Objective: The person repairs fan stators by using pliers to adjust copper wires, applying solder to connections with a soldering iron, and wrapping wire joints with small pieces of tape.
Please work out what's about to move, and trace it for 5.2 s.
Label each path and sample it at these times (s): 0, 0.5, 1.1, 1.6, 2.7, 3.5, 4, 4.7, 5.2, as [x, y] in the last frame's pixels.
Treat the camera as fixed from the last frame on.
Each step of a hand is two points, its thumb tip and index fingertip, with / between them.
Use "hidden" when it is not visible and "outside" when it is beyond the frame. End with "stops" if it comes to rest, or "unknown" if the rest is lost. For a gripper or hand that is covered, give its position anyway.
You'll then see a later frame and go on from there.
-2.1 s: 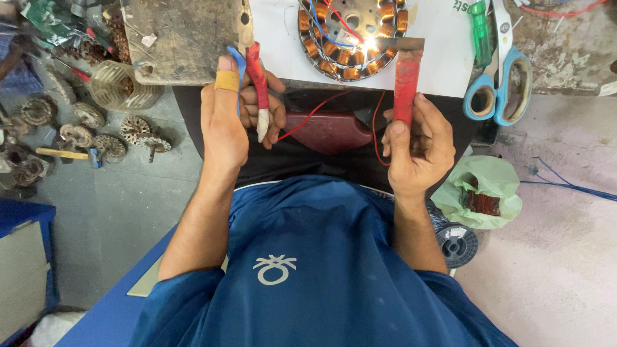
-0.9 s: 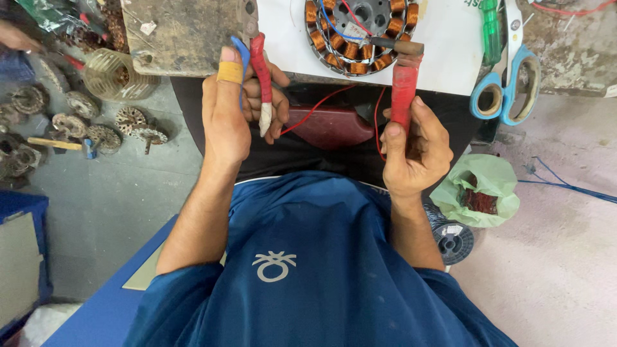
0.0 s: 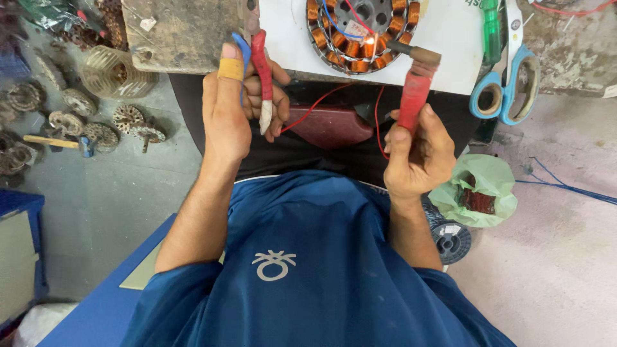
red-handled soldering tool: [415, 94] [402, 92] [403, 90] [408, 91] [403, 91] [372, 136] [372, 130] stops
right hand: [401, 124]/[433, 101] [392, 120]/[418, 98] [392, 119]/[418, 97] [396, 120]/[424, 98] [391, 119]/[417, 98] [362, 141]/[385, 132] [361, 136]/[386, 123] stops

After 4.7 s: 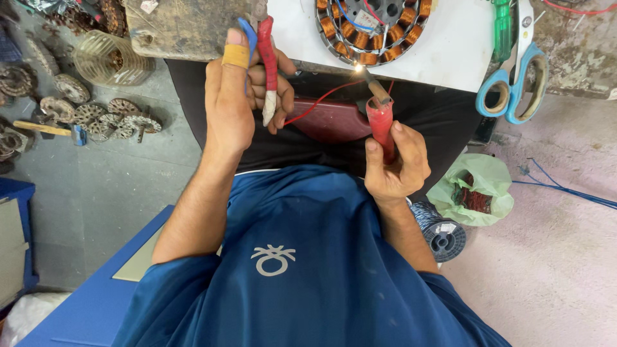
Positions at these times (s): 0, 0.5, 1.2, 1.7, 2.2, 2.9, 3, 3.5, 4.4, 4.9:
pliers with red and blue handles: [259, 30] [258, 30] [257, 29] [252, 18] [255, 22] stops
red-handled soldering tool: [381, 121] [379, 121] [379, 117] [374, 112] [376, 113] [378, 112] [378, 112] [390, 123] [388, 119] [398, 123]
left hand: [223, 27]/[286, 72] [222, 34]/[285, 71] [224, 31]/[284, 68] [220, 22]/[280, 60] [222, 25]/[281, 61] [222, 24]/[281, 63] stops
right hand: [368, 128]/[398, 114] [368, 129]/[397, 114] [367, 130]/[396, 114] [374, 135]/[399, 121] [371, 134]/[397, 118] [371, 134]/[397, 118] [371, 134]/[398, 118] [377, 129]/[410, 116] [376, 128]/[407, 113] [384, 130]/[420, 113]

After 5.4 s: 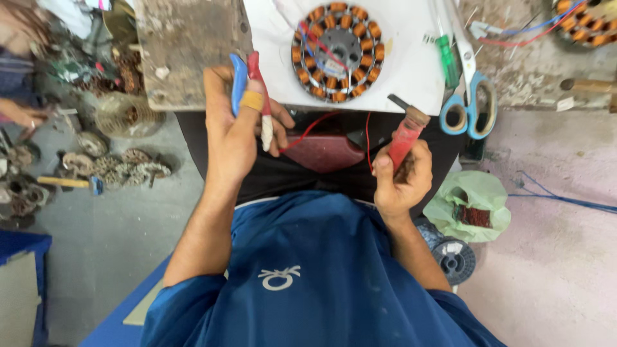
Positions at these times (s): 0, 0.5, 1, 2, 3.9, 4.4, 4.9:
pliers with red and blue handles: [247, 66] [219, 89] [374, 171] [403, 179] [395, 168] [400, 176] [386, 175]
red-handled soldering tool: [403, 142] [418, 158] [400, 182] [446, 196] [442, 184] [447, 189] [436, 186]
copper-wound fan stator: [337, 52] [337, 52] [337, 52] [326, 52] outside stops
left hand: [254, 86]/[254, 84] [208, 112]/[242, 140] [360, 215]/[357, 176] [306, 111]/[277, 22] unknown
right hand: [382, 152]/[399, 135] [387, 164]/[397, 155] [351, 197]/[360, 170] [402, 203]/[403, 182] [392, 198]/[394, 179] [395, 200]/[399, 177] [384, 201]/[387, 182]

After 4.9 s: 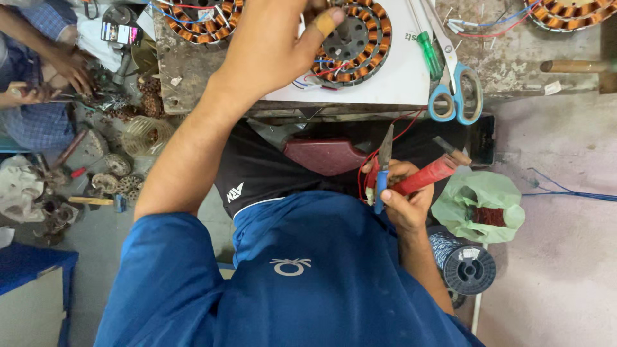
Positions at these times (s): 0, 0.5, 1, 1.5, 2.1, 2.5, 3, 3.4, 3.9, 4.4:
pliers with red and blue handles: [382, 169] [367, 170] [354, 173] [339, 172] [342, 174] [338, 168] stops
red-handled soldering tool: [427, 176] [411, 172] [393, 174] [369, 171] [385, 178] [379, 168] [413, 154] [412, 107] stops
copper-wound fan stator: [345, 40] [360, 65] stops
left hand: [337, 23]/[323, 7] [321, 100]/[304, 47] [339, 183]/[322, 167] [344, 204]/[333, 191] [346, 207]/[341, 194] [344, 201]/[337, 190] stops
right hand: [381, 193]/[383, 176] [368, 193]/[367, 171] [351, 190]/[353, 172] [343, 196]/[343, 184] [349, 195]/[346, 184] [346, 188]/[343, 179] [384, 172]/[397, 155] [400, 134]/[423, 107] [394, 132]/[415, 105] [395, 131]/[416, 105]

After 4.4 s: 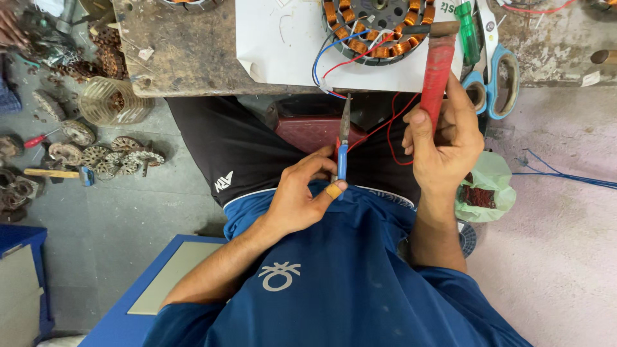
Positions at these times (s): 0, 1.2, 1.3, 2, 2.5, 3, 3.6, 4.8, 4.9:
red-handled soldering tool: [436, 77] [436, 79] [437, 79] [437, 79] [438, 78] [438, 77] [469, 86] [420, 77] [420, 77]
right hand: [416, 108]/[445, 75] [415, 110]/[446, 76] [416, 110]/[447, 77] [415, 110]/[446, 78] [416, 109]/[447, 76] [415, 110]/[448, 76] [436, 113]/[480, 81] [400, 106]/[438, 74] [400, 106]/[438, 75]

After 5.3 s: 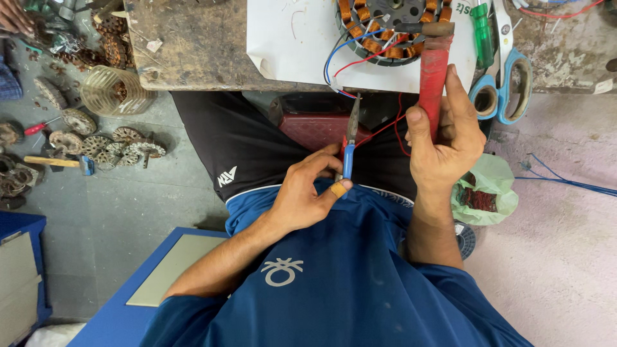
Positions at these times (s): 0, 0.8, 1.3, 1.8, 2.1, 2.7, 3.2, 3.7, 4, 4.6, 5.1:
red-handled soldering tool: [433, 77] [429, 78] [433, 77] [478, 84] [436, 81] [431, 77] [452, 79] [426, 69] stops
right hand: [412, 107]/[452, 76] [410, 106]/[449, 76] [411, 105]/[451, 74] [440, 111]/[491, 84] [414, 107]/[454, 77] [410, 105]/[449, 75] [423, 105]/[467, 76] [407, 99]/[446, 66] stops

